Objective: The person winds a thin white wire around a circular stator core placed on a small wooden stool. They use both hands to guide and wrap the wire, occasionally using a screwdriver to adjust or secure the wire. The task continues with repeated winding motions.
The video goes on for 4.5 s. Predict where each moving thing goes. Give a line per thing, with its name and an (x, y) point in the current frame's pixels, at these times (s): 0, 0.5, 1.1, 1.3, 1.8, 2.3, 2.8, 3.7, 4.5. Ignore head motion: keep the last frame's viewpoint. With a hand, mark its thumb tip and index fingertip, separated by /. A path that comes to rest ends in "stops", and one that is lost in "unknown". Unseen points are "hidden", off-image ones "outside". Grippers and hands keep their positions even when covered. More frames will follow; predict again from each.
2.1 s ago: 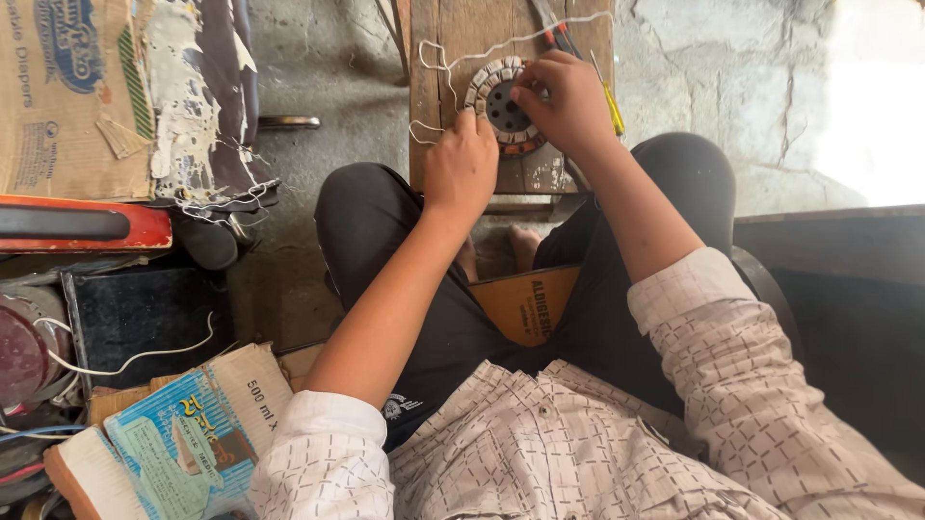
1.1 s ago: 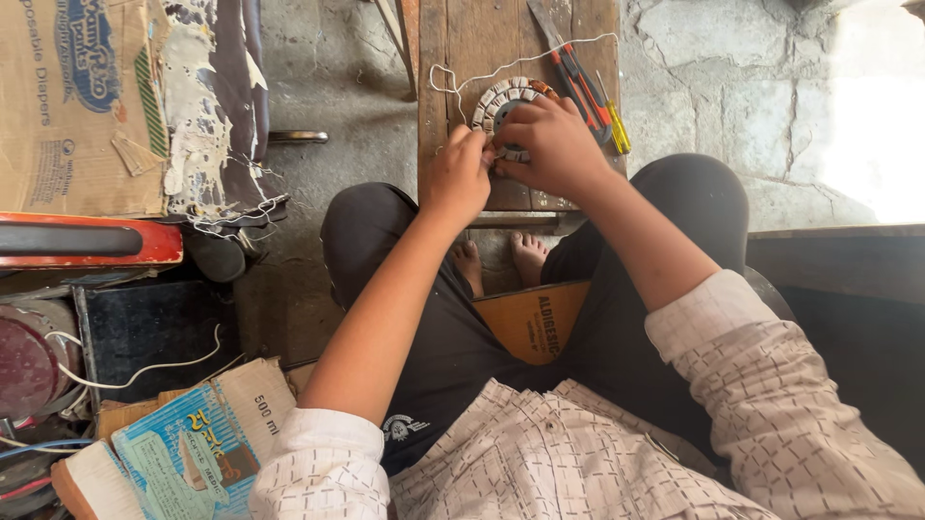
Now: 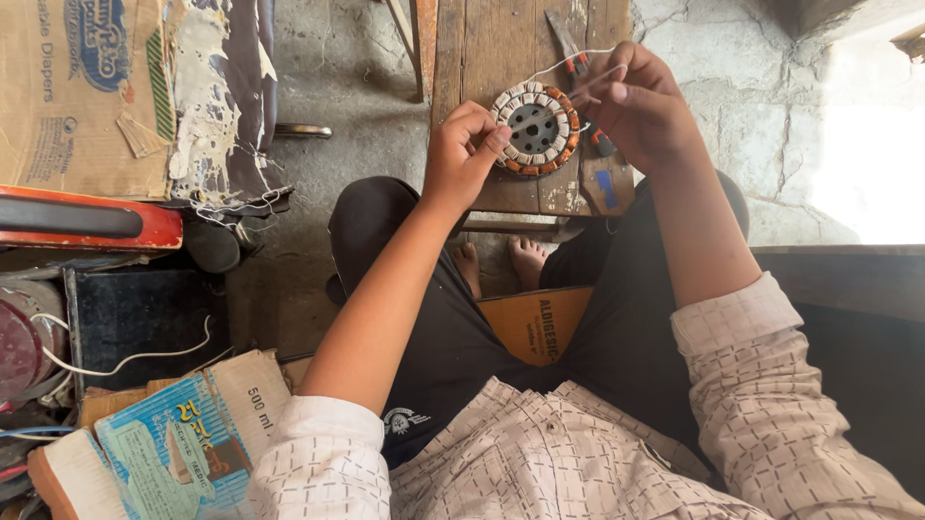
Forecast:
thin white wire: (578, 90) (620, 75) (572, 115) (582, 107) (666, 182) (463, 161) (489, 120) (538, 134) (450, 131)
left hand: (511, 128)/(501, 139) (490, 117)/(488, 135) (456, 103)/(451, 149) (433, 93)/(438, 141) (482, 121)/(459, 155) (375, 89)/(359, 105) (434, 92)/(444, 122) (549, 163)/(528, 128) (347, 100)/(371, 129)
right hand: (619, 87)/(622, 83) (670, 119)/(610, 80) (712, 56)/(695, 94) (737, 45)/(694, 109) (836, 118)/(823, 141) (637, 117)/(633, 136) (557, 136)/(558, 145) (561, 127)/(560, 132) (556, 154)/(559, 144)

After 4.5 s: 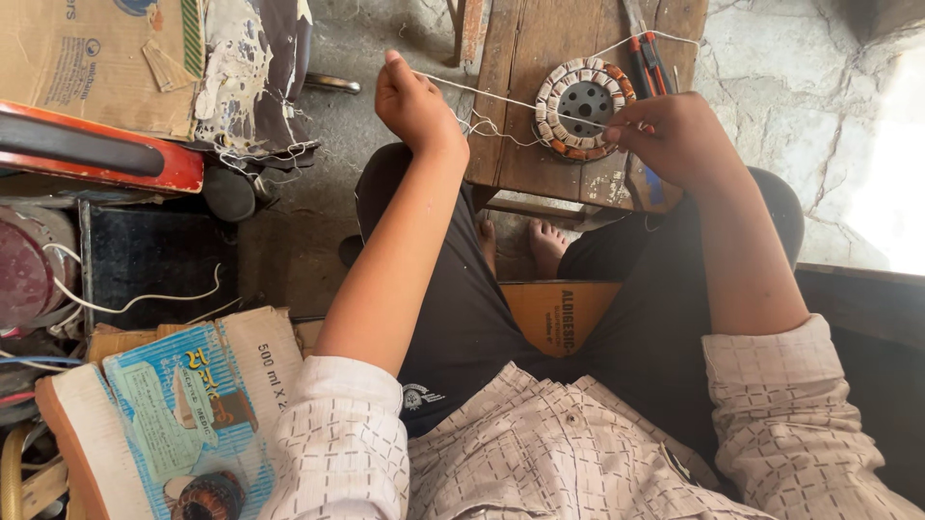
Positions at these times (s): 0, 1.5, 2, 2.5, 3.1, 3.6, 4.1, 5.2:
thin white wire: (499, 98) (525, 97) (501, 102) (575, 105) (500, 101) (601, 128) (547, 85) (473, 98)
left hand: (392, 51)/(414, 87) (461, 51)/(464, 105) (397, 43)/(415, 89) (530, 70)/(490, 17) (394, 41)/(411, 83) (599, 138)/(582, 86) (502, 47)/(500, 70) (296, 55)/(317, 53)
right hand: (609, 136)/(613, 126) (586, 118)/(585, 112) (593, 140)/(589, 138) (606, 110)/(604, 109) (586, 137)/(583, 127) (621, 111)/(614, 109) (601, 119)/(602, 112) (598, 139)/(601, 132)

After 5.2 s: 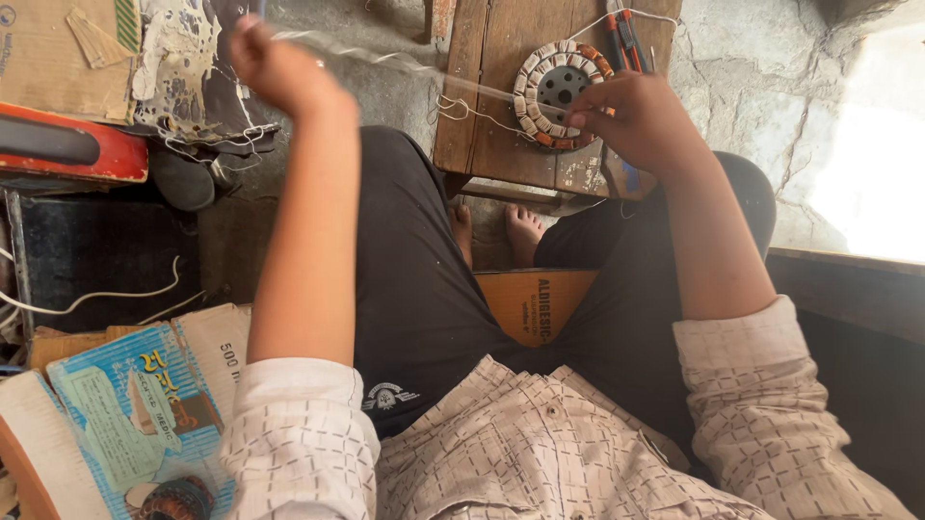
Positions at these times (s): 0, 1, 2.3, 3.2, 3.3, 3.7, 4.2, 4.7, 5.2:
round stator core with copper coils: (562, 92) (565, 86) (562, 95) (560, 75) (558, 75) (555, 90) (555, 90) (561, 66) (550, 54)
thin white wire: (441, 77) (518, 132) (577, 99) (448, 64) (448, 68) (536, 86) (553, 66) (526, 80) (515, 48)
left hand: (244, 26)/(268, 24) (503, 118)/(501, 119) (529, 61)/(504, 88) outside/(362, 13) outside (521, 63)/(513, 21) (544, 97)/(538, 97) (534, 62)/(520, 59) (507, 30)/(498, 20)
right hand: (572, 121)/(575, 114) (538, 127)/(543, 120) (611, 39)/(604, 53) (514, 127)/(521, 106) (516, 122)/(522, 112) (538, 88)/(550, 90) (549, 83)/(557, 81) (526, 118)/(533, 105) (526, 96)/(528, 92)

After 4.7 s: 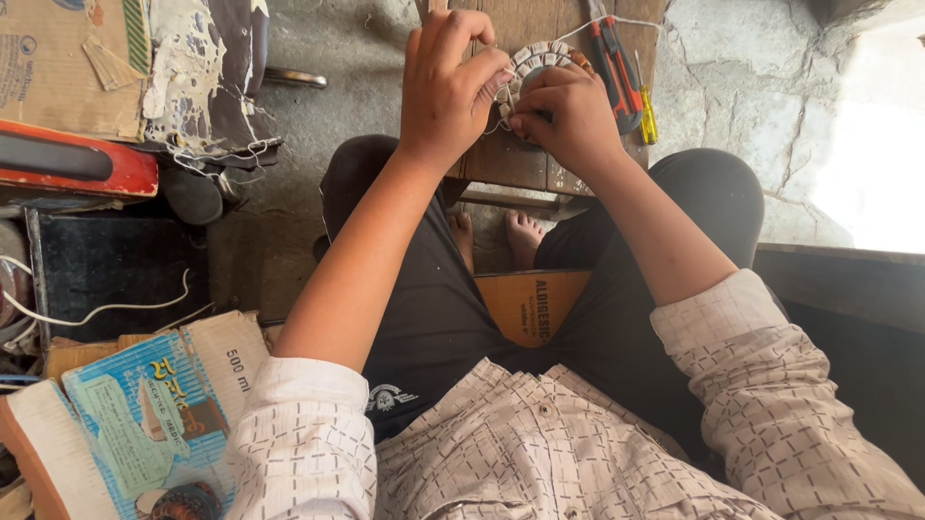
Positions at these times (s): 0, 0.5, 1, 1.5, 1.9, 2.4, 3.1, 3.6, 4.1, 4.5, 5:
round stator core with copper coils: (543, 75) (535, 64) (543, 93) (543, 101) (575, 159) (544, 127) (544, 94) (548, 110) (542, 132) (544, 140) (546, 145)
thin white wire: (510, 90) (500, 60) hidden hidden hidden hidden hidden hidden (507, 117) (535, 135) (515, 95)
left hand: (515, 72)/(501, 70) (489, 43)/(480, 35) (496, 108)/(489, 102) (495, 117)/(486, 106) (522, 129)/(521, 113) (487, 140)/(480, 130) (491, 118)/(487, 105) (485, 112)/(479, 106) (487, 132)/(489, 106) (529, 150)/(523, 126) (517, 128)/(517, 127)
right hand: (514, 126)/(520, 113) (515, 104)/(516, 100) (517, 128)/(520, 118) (513, 128)/(523, 115) (528, 171)/(528, 151) (506, 151)/(513, 136) (516, 129)/(526, 116) (528, 134)/(527, 130) (527, 127)/(535, 117) (560, 90)/(568, 88) (524, 119)/(535, 97)

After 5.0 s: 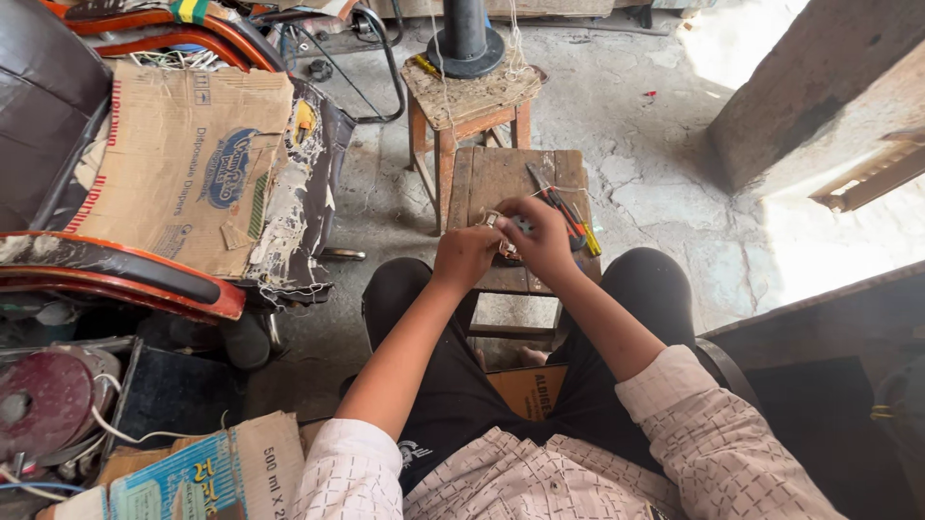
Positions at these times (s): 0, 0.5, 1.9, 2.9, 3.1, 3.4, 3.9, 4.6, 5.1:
round stator core with copper coils: (513, 234) (513, 227) (510, 219) stops
thin white wire: (493, 215) (481, 221) (452, 243) (518, 211) (493, 203) (474, 201) (450, 243) (466, 251) (508, 242)
left hand: (499, 238)/(499, 239) (487, 209)/(488, 205) (380, 207)/(352, 208) (516, 222)/(511, 221) (488, 199)/(480, 201) (467, 185)/(461, 190) (527, 236)/(525, 233) (354, 214)/(332, 222) (489, 251)/(487, 247)
right hand: (498, 223)/(503, 211) (498, 236)/(506, 231) (509, 222)/(514, 220) (529, 209)/(533, 207) (509, 222)/(505, 212) (501, 243)/(506, 241) (524, 207)/(531, 206) (520, 220)/(520, 199) (514, 242)/(513, 233)

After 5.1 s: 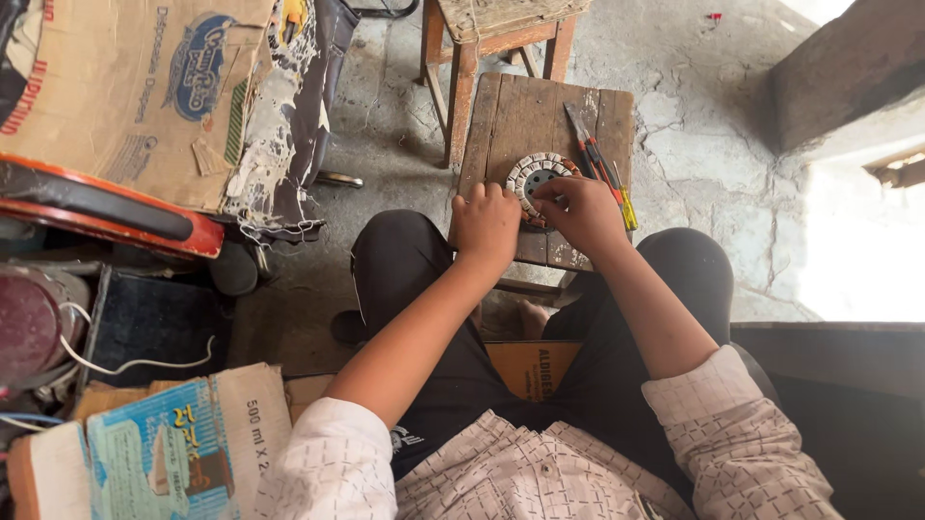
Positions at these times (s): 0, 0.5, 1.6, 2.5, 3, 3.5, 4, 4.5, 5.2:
thin white wire: (530, 204) (519, 212) (522, 218) (534, 215) (550, 210) (539, 209) hidden hidden hidden
yellow-handled screwdriver: (626, 204) (626, 204) (626, 204) (626, 204) (626, 204) (626, 204) (610, 200) (595, 196) (551, 245)
left hand: (506, 210)/(504, 205) (505, 219)/(497, 216) (504, 215)/(520, 195) (513, 211)/(518, 211) (526, 219)/(523, 223) (529, 208)/(520, 206) (529, 219)/(523, 213) (524, 231)/(509, 186) (525, 227)/(527, 218)
right hand: (539, 207)/(538, 196) (538, 206)/(543, 194) (537, 241)/(531, 216) (547, 232)/(540, 202) (557, 218)/(558, 196) (551, 207)/(553, 196) (611, 202)/(633, 199) (605, 183)/(596, 159) (547, 255)/(554, 243)

